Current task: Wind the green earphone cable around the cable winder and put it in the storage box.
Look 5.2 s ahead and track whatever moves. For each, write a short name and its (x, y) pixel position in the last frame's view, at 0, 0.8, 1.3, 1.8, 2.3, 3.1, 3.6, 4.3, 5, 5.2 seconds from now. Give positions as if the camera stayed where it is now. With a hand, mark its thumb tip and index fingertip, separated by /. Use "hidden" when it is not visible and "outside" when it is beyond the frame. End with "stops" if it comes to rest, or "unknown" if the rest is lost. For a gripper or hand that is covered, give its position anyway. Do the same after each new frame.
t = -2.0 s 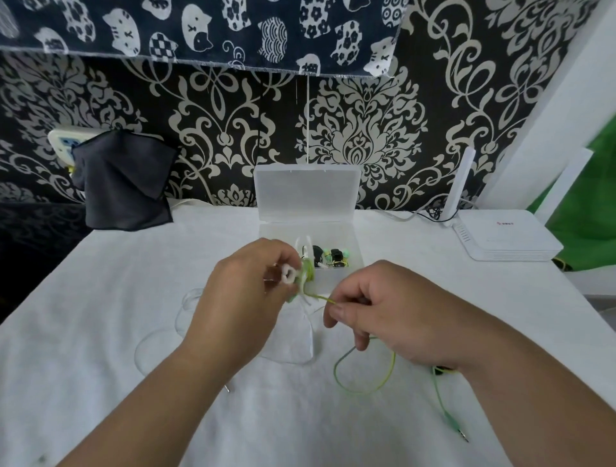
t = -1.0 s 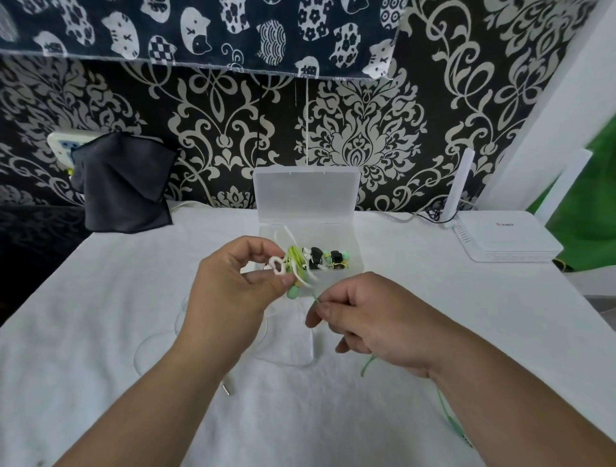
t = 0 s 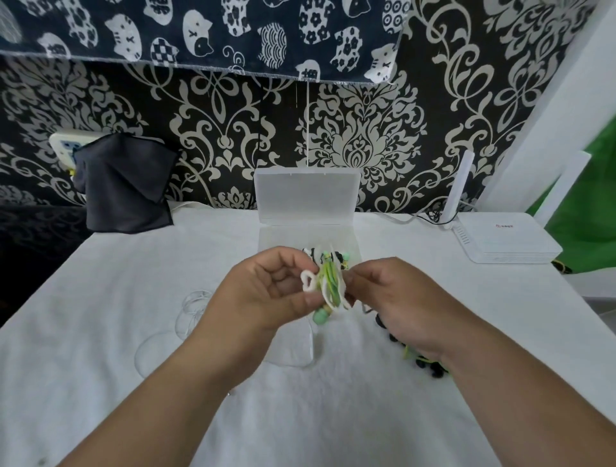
green earphones: (330, 283) (265, 249) (256, 249) (267, 247) (316, 265) (341, 305) (334, 281) (313, 279) (353, 300) (355, 300)
white cable winder: (323, 283) (257, 245) (247, 246) (262, 246) (309, 264) (332, 309) (328, 280) (306, 279) (345, 298) (348, 297)
left hand: (331, 303)/(322, 277) (262, 252)/(251, 242) (251, 252)/(240, 243) (266, 252)/(254, 243) (314, 285)/(298, 257) (324, 310)/(343, 302) (337, 305)/(324, 277) (299, 289)/(312, 277) (355, 319)/(346, 293) (351, 320)/(344, 292)
right hand: (332, 270)/(345, 309) (359, 293)/(352, 294) (378, 280)/(398, 278) (400, 301)/(403, 329) (331, 304)/(312, 293) (355, 260)/(353, 279) (349, 267)/(347, 297) (334, 293)/(339, 320) (342, 256)/(349, 289) (342, 266)/(339, 291)

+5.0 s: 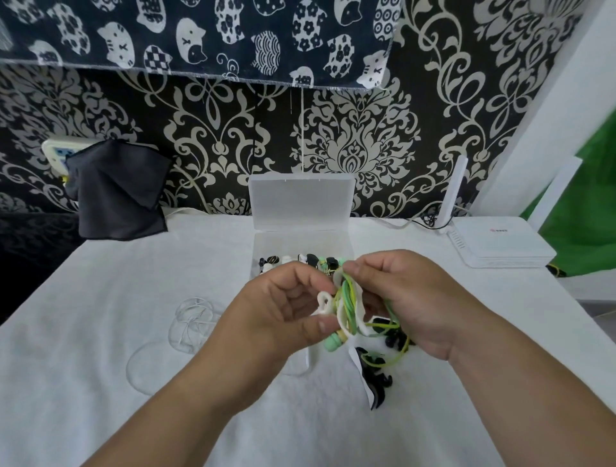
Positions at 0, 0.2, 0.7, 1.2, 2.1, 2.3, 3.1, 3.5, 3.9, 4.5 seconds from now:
green earphones: (347, 307) (350, 308) (358, 330) (308, 267) (209, 235) (223, 227) (244, 232) (229, 243) (220, 241) (297, 261)
white cable winder: (340, 305) (342, 305) (351, 329) (301, 266) (202, 233) (216, 228) (237, 231) (222, 243) (215, 242) (290, 262)
left hand: (349, 327)/(341, 300) (346, 328)/(338, 300) (349, 350)/(350, 316) (300, 280)/(298, 263) (204, 237)/(191, 230) (222, 235)/(205, 224) (242, 240)/(226, 227) (230, 248)/(215, 244) (221, 246)/(204, 238) (296, 282)/(279, 258)
right hand: (337, 263)/(344, 296) (337, 272)/(334, 298) (344, 268)/(373, 296) (323, 270)/(345, 314) (398, 271)/(419, 302) (440, 246)/(440, 277) (372, 238)/(358, 254) (437, 236)/(452, 238) (466, 243)/(440, 258) (326, 290)/(317, 308)

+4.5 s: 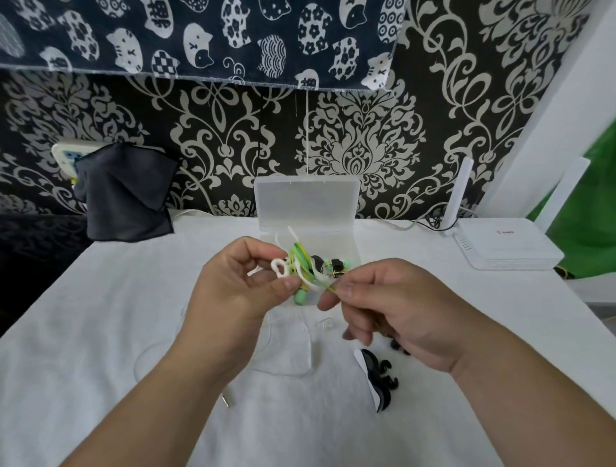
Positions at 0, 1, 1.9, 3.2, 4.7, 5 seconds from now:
green earphones: (303, 264) (342, 294) (312, 280) (309, 282) (328, 325) (333, 320)
white cable winder: (296, 265) (335, 293) (304, 281) (302, 283) (318, 323) (325, 319)
left hand: (302, 284)/(286, 261) (341, 320)/(336, 284) (302, 298)/(309, 277) (298, 300)/(304, 278) (304, 327)/(332, 307) (311, 325)/(329, 305)
right hand: (332, 292)/(323, 310) (352, 268)/(349, 295) (334, 294)/(333, 328) (325, 303)/(317, 329) (336, 291)/(348, 304) (344, 281)/(356, 298)

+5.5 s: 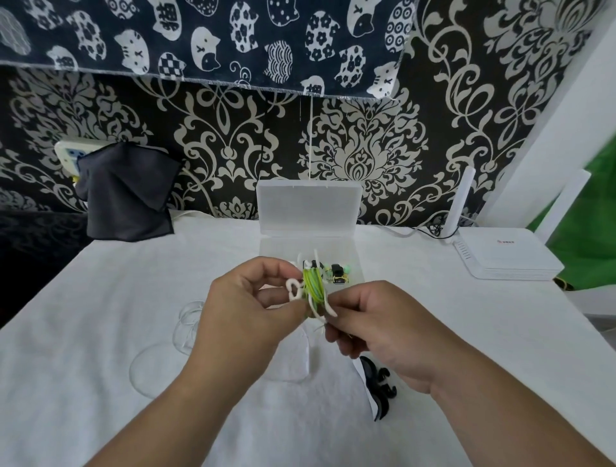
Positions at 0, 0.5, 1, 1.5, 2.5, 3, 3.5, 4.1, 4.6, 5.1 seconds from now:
green earphones: (314, 287) (311, 281) (302, 296) (326, 304) (336, 324) (306, 293) (312, 281) (311, 291) (283, 301) (297, 247)
white cable winder: (307, 288) (311, 285) (295, 297) (316, 300) (329, 329) (308, 302) (311, 296) (311, 307) (288, 313) (302, 251)
left hand: (311, 307)/(306, 282) (321, 294)/(300, 285) (313, 289)/(286, 298) (314, 295)/(311, 298) (353, 329)/(344, 309) (334, 307)/(322, 284) (306, 291)/(308, 285) (306, 303)/(300, 278) (282, 307)/(263, 298) (203, 272)/(206, 267)
right hand: (320, 310)/(313, 330) (321, 314)/(320, 335) (312, 313)/(314, 338) (339, 289)/(339, 294) (338, 284)/(333, 298) (314, 288)/(312, 289) (317, 285)/(323, 271) (323, 305)/(323, 285) (283, 318)/(281, 307) (296, 264)/(304, 267)

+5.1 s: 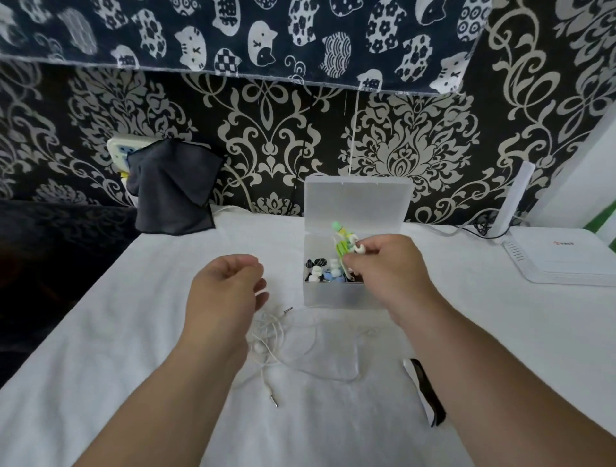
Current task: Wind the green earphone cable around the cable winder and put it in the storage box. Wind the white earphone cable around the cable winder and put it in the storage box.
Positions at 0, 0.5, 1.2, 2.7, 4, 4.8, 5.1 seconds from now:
green earphones: (345, 245) (316, 260) (324, 261) (336, 264) stops
white cable winder: (350, 248) (320, 259) (327, 262) (337, 265) stops
white earphones: (269, 342) (269, 342) (269, 342) (308, 333) (328, 313) (310, 320) (357, 327)
left hand: (256, 268)/(260, 263) (240, 265)/(243, 253) (240, 280)/(257, 269) (292, 272)/(306, 289) (322, 266)/(325, 282) (311, 232)/(289, 283) (347, 278)/(346, 300)
right hand: (346, 262)/(352, 265) (334, 266)/(335, 267) (351, 259)/(347, 261) (377, 313)/(364, 280) (437, 233)/(404, 263) (435, 316)/(418, 302) (341, 306)/(354, 340)

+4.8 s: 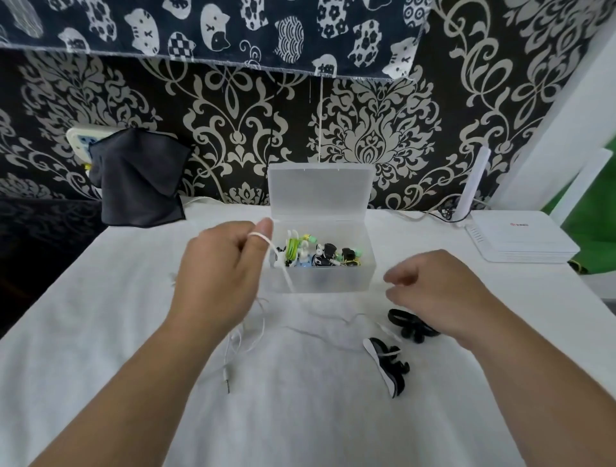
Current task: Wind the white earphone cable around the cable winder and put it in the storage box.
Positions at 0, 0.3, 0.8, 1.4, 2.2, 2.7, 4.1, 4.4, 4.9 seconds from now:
white earphones: (260, 299) (306, 304) (284, 277) (290, 304) (289, 285) (271, 279) (333, 293) (316, 275) (313, 257)
left hand: (264, 215)/(243, 266) (303, 260)/(303, 282) (254, 293)/(258, 296) (302, 286)/(295, 287) (263, 274)/(260, 270) (223, 262)/(224, 256) (327, 287)/(326, 303) (318, 284)/(315, 295) (284, 282)/(294, 277)
right hand: (391, 295)/(377, 282) (292, 285)/(307, 317) (471, 171)/(481, 203) (333, 257)/(333, 261) (374, 242)/(374, 249) (433, 216)/(445, 226) (409, 274)/(397, 245) (347, 265)/(346, 275) (470, 201)/(476, 219)

